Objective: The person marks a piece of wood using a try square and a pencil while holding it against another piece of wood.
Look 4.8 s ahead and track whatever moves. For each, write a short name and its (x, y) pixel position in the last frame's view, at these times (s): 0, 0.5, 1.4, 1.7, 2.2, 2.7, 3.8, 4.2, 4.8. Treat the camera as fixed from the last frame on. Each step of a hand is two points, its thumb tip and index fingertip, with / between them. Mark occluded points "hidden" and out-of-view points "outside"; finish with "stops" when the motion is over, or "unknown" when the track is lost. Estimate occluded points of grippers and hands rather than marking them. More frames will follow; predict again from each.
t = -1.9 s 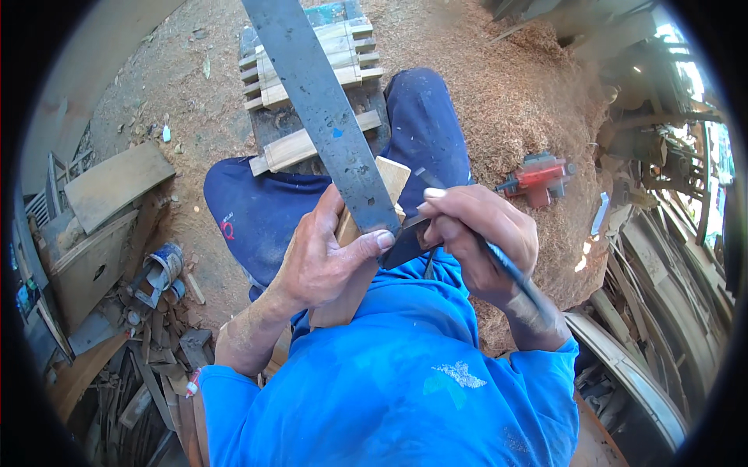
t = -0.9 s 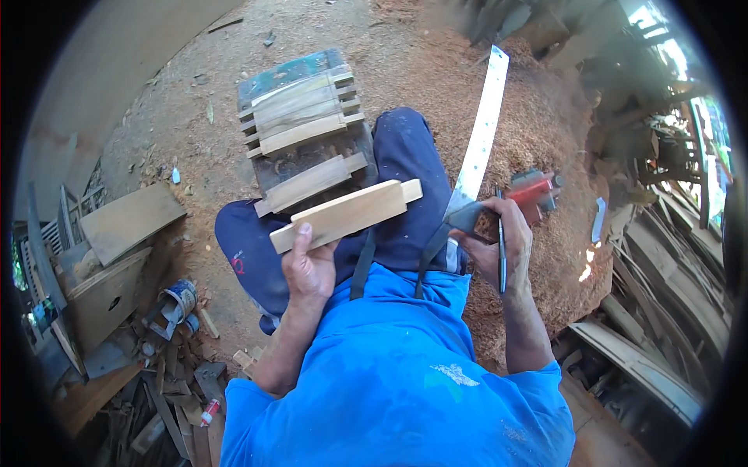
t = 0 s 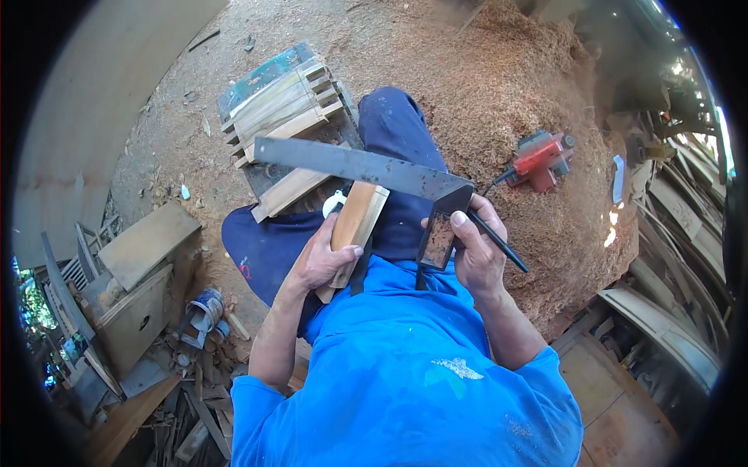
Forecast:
wooden rail with tenons: (354, 228) (346, 230) (315, 241) (315, 243) (313, 243) (313, 245) (353, 225) (387, 221) (386, 223)
metal try square: (392, 175) (331, 208) (296, 217) (295, 217) (303, 215) (303, 216) (335, 184) (379, 174) (377, 179)
black marking pencil: (496, 239) (418, 260) (383, 272) (392, 270) (412, 270) (416, 275) (493, 249) (468, 210) (469, 220)
left hand: (363, 250)/(346, 213) (350, 242)/(332, 212) (365, 277)/(296, 215) (368, 272)/(296, 214) (378, 272)/(312, 213) (380, 275)/(317, 215) (387, 270)/(377, 205) (398, 271)/(419, 212) (396, 270)/(413, 213)
right hand: (455, 214)/(452, 191) (380, 243)/(390, 222) (333, 253)/(345, 229) (337, 249)/(350, 224) (354, 246)/(365, 223) (360, 249)/(369, 227) (457, 214)/(440, 186) (432, 197)/(423, 184) (435, 211)/(428, 200)

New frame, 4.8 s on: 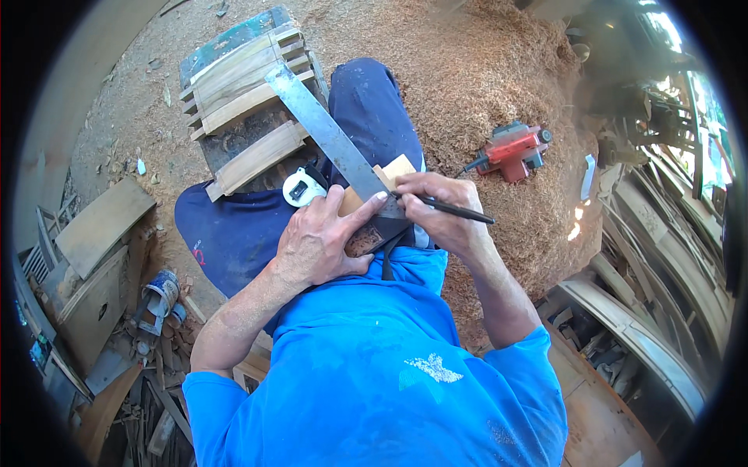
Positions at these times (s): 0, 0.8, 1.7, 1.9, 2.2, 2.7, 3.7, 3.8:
wooden rail with tenons: (352, 207) (351, 210) (353, 218) (352, 210) (371, 213) (366, 202) (369, 207) (370, 207)
metal try square: (345, 158) (344, 160) (347, 171) (342, 165) (325, 169) (348, 164) (356, 166) (356, 167)
black marking pencil: (444, 208) (429, 191) (433, 260) (444, 256) (463, 253) (434, 232) (443, 247) (444, 247)
left hand: (362, 258)/(383, 197) (361, 263)/(381, 200) (346, 231)/(323, 172) (353, 230)/(333, 182) (375, 240)/(358, 207) (380, 244)/(367, 178) (389, 252)/(392, 182) (389, 252)/(393, 182)
right hand: (408, 196)/(400, 184) (392, 182)/(387, 172) (396, 236)/(408, 227) (400, 226)/(414, 220) (419, 221)/(440, 217) (397, 195)/(409, 202) (407, 206)/(418, 211) (407, 206)/(418, 211)

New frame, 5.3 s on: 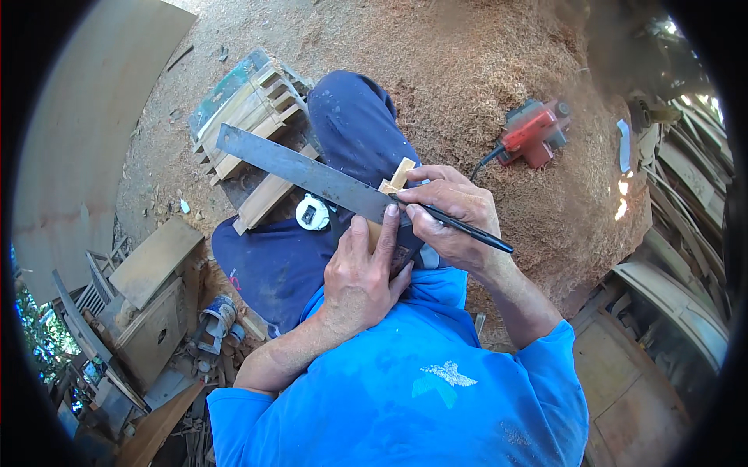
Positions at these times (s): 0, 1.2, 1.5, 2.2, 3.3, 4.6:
wooden rail with tenons: (374, 231) (368, 229) (367, 217) (327, 261) (273, 279) hidden
metal try square: (331, 184) (335, 190) (338, 189) (323, 178) (230, 226) (233, 230)
black marking pencil: (458, 225) (474, 232) (437, 264) hidden (355, 254) (360, 268)
left hand: (404, 271)/(393, 206) (397, 270)/(383, 205) (399, 268)/(362, 196) (334, 237)/(338, 205) (261, 248)/(250, 217) unknown
right hand: (411, 214)/(405, 195) (426, 215)/(428, 203) (387, 238)/(402, 228) (375, 244)/(365, 245) (290, 249)/(289, 220) (299, 262)/(297, 222)

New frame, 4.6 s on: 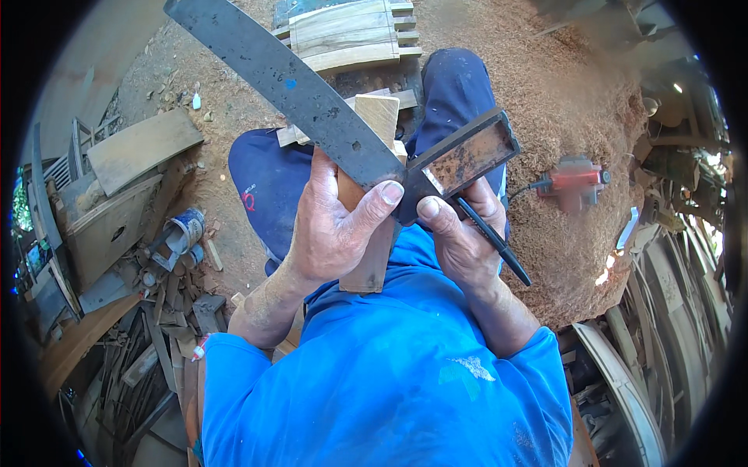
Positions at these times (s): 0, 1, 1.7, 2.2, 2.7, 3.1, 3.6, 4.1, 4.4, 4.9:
wooden rail with tenons: hidden (375, 223) (376, 220) (383, 225) (390, 226) (395, 227) (399, 225) (406, 196) (405, 219) (391, 240)
metal try square: (339, 131) (347, 136) (349, 135) (359, 133) (371, 132) (381, 132) (389, 125) (495, 136) (495, 147) (480, 181)
black marking pencil: (491, 237) (496, 245) (536, 268) (521, 244) (530, 236) (556, 197) (543, 218) (546, 237) (480, 253) (526, 196)
right hand: (423, 204)/(425, 160) (429, 214)/(431, 170) (535, 252)/(537, 210) (461, 208)/(468, 191) (469, 209)/(475, 194) (474, 198)/(475, 183) (488, 199)/(491, 172) (504, 209)/(513, 194) (459, 212)/(464, 197) (515, 189)/(526, 170)

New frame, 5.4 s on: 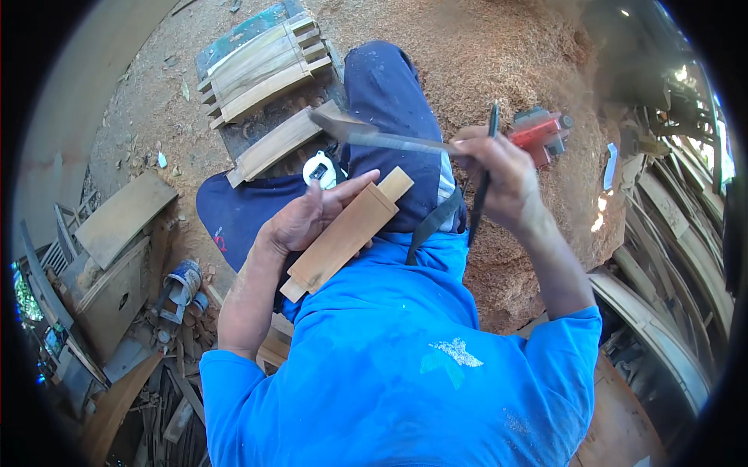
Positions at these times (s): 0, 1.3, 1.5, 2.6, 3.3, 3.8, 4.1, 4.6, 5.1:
wooden rail with tenons: (344, 237) (338, 261) (341, 265) (347, 269) (349, 267) (349, 267) (336, 260) (301, 219) (291, 142)
metal try square: (386, 140) (371, 221) (380, 225) (375, 233) (377, 230) (379, 230) (379, 217) (411, 128) (421, 129)
black marking pencil: (484, 175) (446, 239) (453, 247) (444, 221) (453, 210) (455, 216) (441, 222) (462, 186) (456, 185)
left hand: (307, 178)/(376, 177) (333, 221)/(343, 185) (338, 226)/(345, 188) (347, 236)/(349, 199) (350, 237)/(351, 198) (352, 236)/(351, 197) (329, 224)/(341, 191) (299, 199)/(291, 175) (287, 136)/(289, 123)
right hand: (461, 164)/(461, 150) (407, 264)/(408, 192) (410, 235)/(398, 192) (398, 224)/(388, 211) (405, 217)/(396, 206) (408, 218)/(394, 206) (411, 236)/(413, 194) (424, 166)/(443, 143) (429, 165)/(447, 146)

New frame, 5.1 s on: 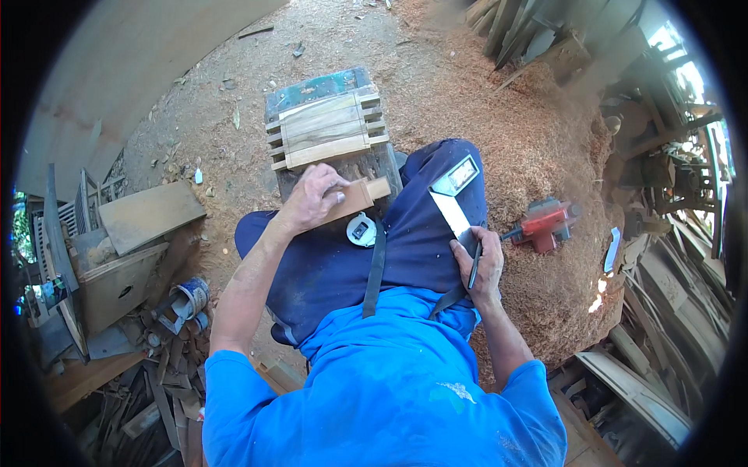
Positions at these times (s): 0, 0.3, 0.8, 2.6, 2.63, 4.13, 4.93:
metal try square: (453, 214) (448, 210) (445, 206) (414, 280) (414, 280) (394, 276) (309, 302)
black marking pencil: (475, 264) (473, 260) (470, 256) (480, 304) (477, 305) (461, 293) (367, 284)
wooden rail with tenons: (327, 151) (332, 151) (336, 156) (381, 297) (380, 297) (374, 297) (298, 298)
left hand: (340, 197)/(344, 185) (323, 171)/(325, 154) (327, 163)/(334, 147) (348, 295)/(414, 268) (348, 295)/(413, 267) (332, 302)/(388, 262) (263, 344)/(330, 259)
right hand: (455, 244)/(472, 231) (452, 241)/(468, 227) (449, 238)/(466, 225) (438, 291)/(443, 285) (438, 290)/(442, 283) (438, 278)/(436, 253) (354, 293)/(339, 270)

